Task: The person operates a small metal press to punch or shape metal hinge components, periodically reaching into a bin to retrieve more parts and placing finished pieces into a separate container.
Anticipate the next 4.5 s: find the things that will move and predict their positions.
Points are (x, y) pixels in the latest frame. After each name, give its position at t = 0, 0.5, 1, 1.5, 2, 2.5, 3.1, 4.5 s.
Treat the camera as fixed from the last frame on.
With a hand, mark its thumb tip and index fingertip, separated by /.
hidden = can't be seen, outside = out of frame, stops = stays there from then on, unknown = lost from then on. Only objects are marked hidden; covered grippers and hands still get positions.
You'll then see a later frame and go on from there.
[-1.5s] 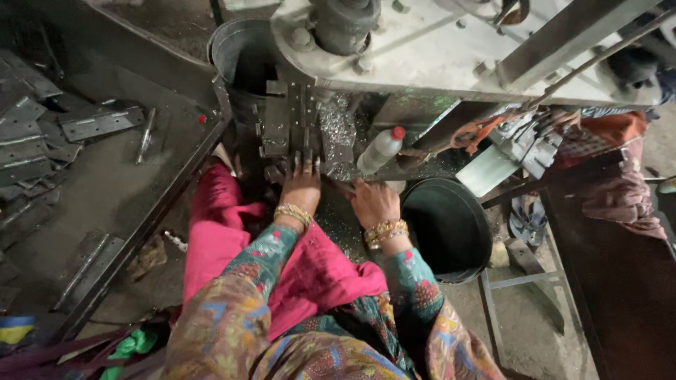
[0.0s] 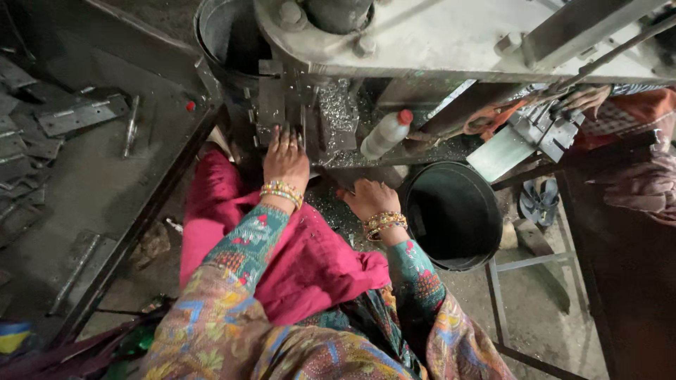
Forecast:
dark steel hinge: (295, 125) (294, 111) (295, 103) (292, 104) (293, 96) (287, 88) (304, 150) (292, 126)
left hand: (302, 152)/(296, 132) (304, 140)/(296, 132) (301, 135)/(300, 123) (302, 136)/(293, 126) (305, 115)/(297, 102) (296, 95)/(294, 76) (297, 181)/(298, 161) (296, 147)/(293, 142)
right hand: (343, 198)/(363, 201) (347, 193)/(362, 194) (339, 185)/(360, 187) (346, 192)/(361, 192) (346, 195)/(359, 200) (353, 199)/(358, 200) (334, 192)/(353, 196) (344, 206)/(360, 202)

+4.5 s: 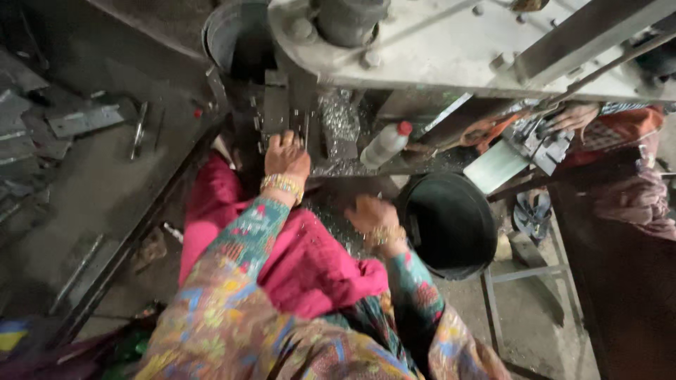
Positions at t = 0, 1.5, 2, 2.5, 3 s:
dark steel hinge: (297, 132) (290, 105) hidden hidden hidden
perforated steel hinge: (87, 120) (87, 120) (87, 120) (91, 142) (153, 142)
metal press lever handle: (340, 203) (340, 208) (333, 195) (339, 194) (332, 189)
left hand: (301, 152)/(298, 148) (302, 115)/(298, 105) (134, 145)/(122, 143) (98, 132)/(88, 114) (139, 152)/(139, 141)
right hand: (345, 211)/(361, 208) (344, 218)/(352, 218) (347, 200)/(362, 195) (349, 199)/(365, 196) (340, 191)/(358, 194)

